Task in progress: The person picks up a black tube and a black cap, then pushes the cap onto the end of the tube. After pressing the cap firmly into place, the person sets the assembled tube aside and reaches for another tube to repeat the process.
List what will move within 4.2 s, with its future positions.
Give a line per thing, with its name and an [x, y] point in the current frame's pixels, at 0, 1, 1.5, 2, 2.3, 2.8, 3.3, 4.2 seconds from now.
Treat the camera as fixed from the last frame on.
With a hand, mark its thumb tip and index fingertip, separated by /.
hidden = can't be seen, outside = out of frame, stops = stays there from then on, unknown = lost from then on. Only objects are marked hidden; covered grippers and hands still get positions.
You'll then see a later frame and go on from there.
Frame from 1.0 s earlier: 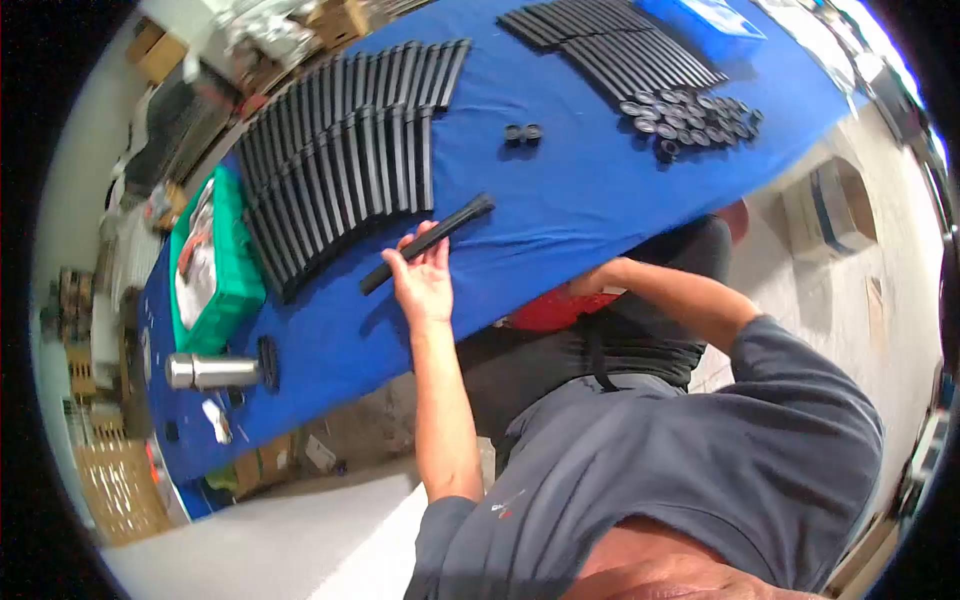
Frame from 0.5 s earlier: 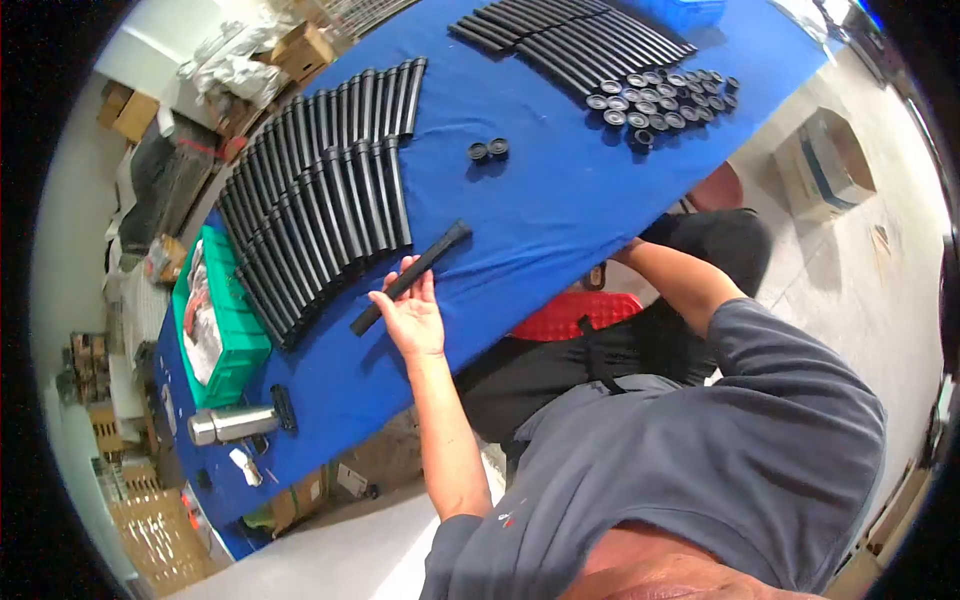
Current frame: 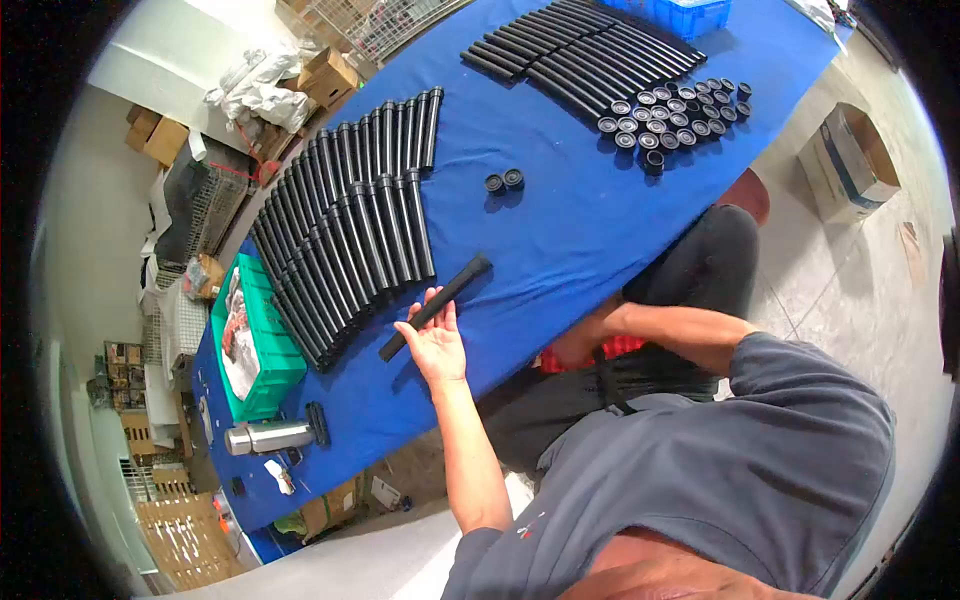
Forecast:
black tube with end cap: [435, 306] [467, 287] [475, 289] stops
left hand: [393, 324]/[416, 302] [418, 306]/[446, 283] [465, 298]/[458, 285] [463, 296]/[458, 282] [463, 298]/[457, 284] [466, 299]/[458, 286] [465, 298]/[460, 283] [462, 292]/[460, 277]
right hand: [555, 330]/[556, 310] [518, 274]/[505, 246] [527, 279]/[514, 258] stops

